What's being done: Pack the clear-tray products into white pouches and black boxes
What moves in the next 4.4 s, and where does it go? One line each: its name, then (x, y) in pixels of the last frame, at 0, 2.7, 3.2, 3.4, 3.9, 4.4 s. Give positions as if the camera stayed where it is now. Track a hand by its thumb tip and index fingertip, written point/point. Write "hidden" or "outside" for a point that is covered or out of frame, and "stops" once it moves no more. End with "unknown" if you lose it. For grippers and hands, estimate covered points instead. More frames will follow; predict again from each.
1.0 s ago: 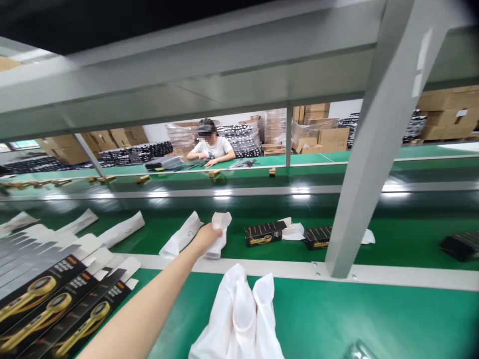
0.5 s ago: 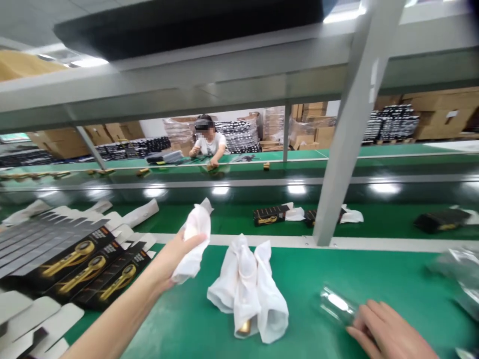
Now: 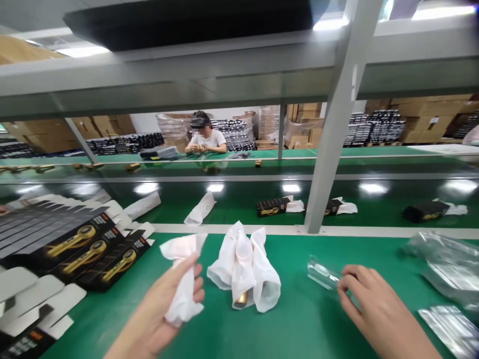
product in white pouch: hidden (227, 289) (234, 251) (236, 244) (241, 220) (245, 203)
product in white pouch: (200, 209) (200, 209) (200, 209) (200, 209) (200, 209) (261, 208)
black product box: hidden (183, 306) (198, 262) (201, 253) (210, 224) (229, 202)
clear plastic tray: (324, 274) (233, 281) hidden hidden hidden hidden
right hand: (341, 295)/(344, 299) (238, 283)/(234, 277) unknown

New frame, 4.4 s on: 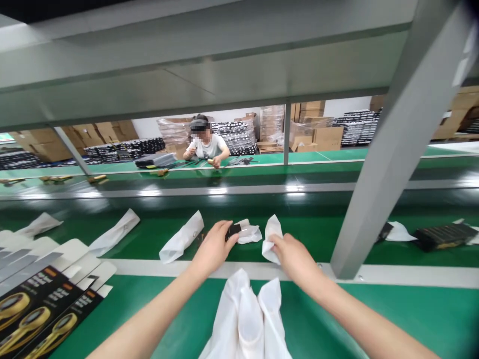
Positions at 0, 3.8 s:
product in white pouch: (251, 234) (328, 257)
product in white pouch: (272, 239) outside
black product box: (228, 233) (293, 259)
left hand: (239, 232)/(235, 225) outside
right hand: (273, 248)/(272, 244) outside/(289, 321)

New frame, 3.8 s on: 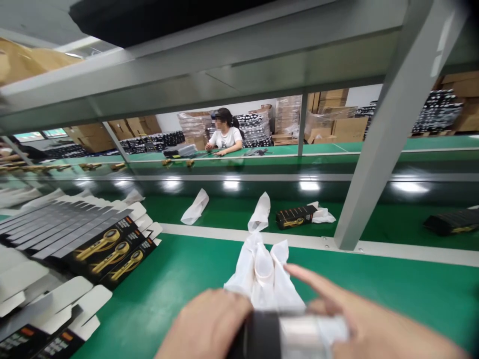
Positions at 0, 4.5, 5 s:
product in white pouch: (311, 336) (318, 218) (318, 218)
product in white pouch: (260, 213) (260, 353) outside
black product box: (256, 336) (289, 221) (289, 221)
black product box: hidden (211, 347) (226, 320)
clear plastic tray: hidden (283, 340) outside
left hand: (248, 313)/(240, 282) outside/(214, 327) unknown
right hand: (307, 301)/(290, 257) (290, 352)/(272, 317) outside

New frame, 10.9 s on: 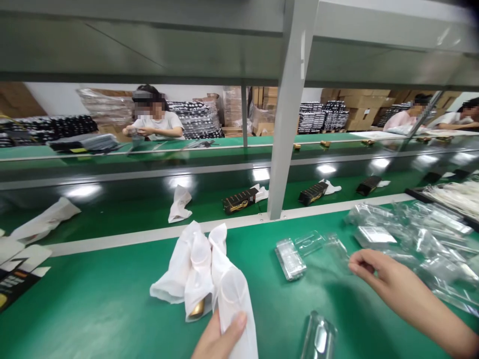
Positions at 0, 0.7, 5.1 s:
product in white pouch: hidden (235, 316) (191, 216)
clear plastic tray: (338, 251) (324, 244) hidden
right hand: (349, 265)/(354, 274) (342, 259)/(345, 263) (226, 203)/(224, 208)

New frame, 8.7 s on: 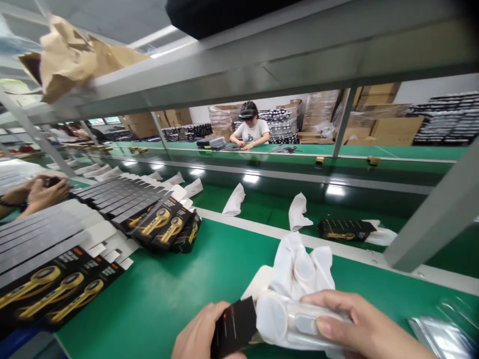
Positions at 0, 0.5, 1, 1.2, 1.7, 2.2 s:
product in white pouch: (296, 323) outside (323, 288) (297, 211) (307, 203) (334, 209)
product in white pouch: (299, 211) (299, 211) (299, 211) (299, 211) (331, 201) (287, 241)
black product box: hidden hidden hidden (269, 215) (294, 201) (304, 210)
clear plastic tray: (307, 323) outside (329, 283) hidden hidden hidden
right hand: (313, 322)/(300, 314) outside/(309, 319) (333, 262)/(315, 238) (325, 209)/(322, 200) (330, 210)/(327, 208) (471, 320)/(438, 299)

